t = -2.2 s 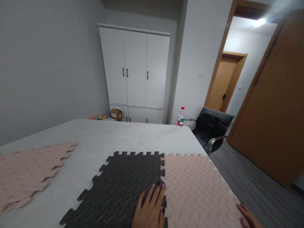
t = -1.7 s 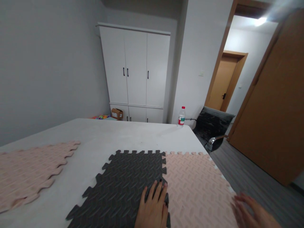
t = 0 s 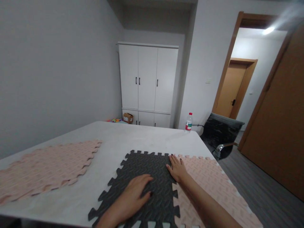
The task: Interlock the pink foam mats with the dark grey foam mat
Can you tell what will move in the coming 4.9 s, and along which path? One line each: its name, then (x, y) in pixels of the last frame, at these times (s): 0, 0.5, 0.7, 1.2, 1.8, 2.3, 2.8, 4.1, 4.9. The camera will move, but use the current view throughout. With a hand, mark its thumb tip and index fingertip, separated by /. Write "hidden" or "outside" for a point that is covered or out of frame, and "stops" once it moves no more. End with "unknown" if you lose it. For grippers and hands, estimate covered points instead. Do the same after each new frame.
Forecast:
pink foam mat: (57, 163) (111, 138) (128, 130) (163, 113) (188, 144) stops
pink foam mat: hidden hidden hidden (85, 149) (85, 149) (85, 149) (85, 149) (85, 149) (135, 144)
right hand: (167, 165)/(170, 157) (188, 153)/(187, 148) (199, 153)/(197, 150) (212, 141)/(205, 141) (208, 151)/(208, 148) (208, 153)/(207, 151) (206, 153)/(206, 152) (197, 155)/(208, 152) (197, 156)/(208, 152)

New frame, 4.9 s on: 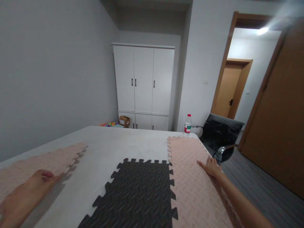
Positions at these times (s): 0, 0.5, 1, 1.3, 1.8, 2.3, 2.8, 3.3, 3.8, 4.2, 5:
pink foam mat: (129, 152) (156, 147) (151, 147) stops
right hand: (199, 161)/(210, 157) (177, 148)/(175, 150) (171, 158)/(172, 154) (169, 160)/(170, 155) (169, 159)/(168, 154) (168, 159)/(167, 154) (168, 159)/(167, 154) (190, 152)/(189, 146) (210, 162)/(211, 159) stops

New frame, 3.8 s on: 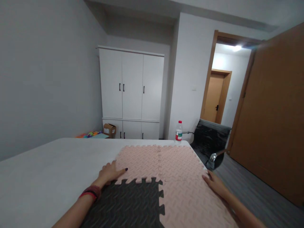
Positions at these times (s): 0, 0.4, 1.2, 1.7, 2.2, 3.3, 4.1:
left hand: (126, 168)/(116, 161) (130, 170)/(121, 160) (153, 176)/(152, 163) (160, 174)/(156, 162) (159, 169)/(157, 158) (160, 153)/(160, 148) (140, 174)/(142, 164)

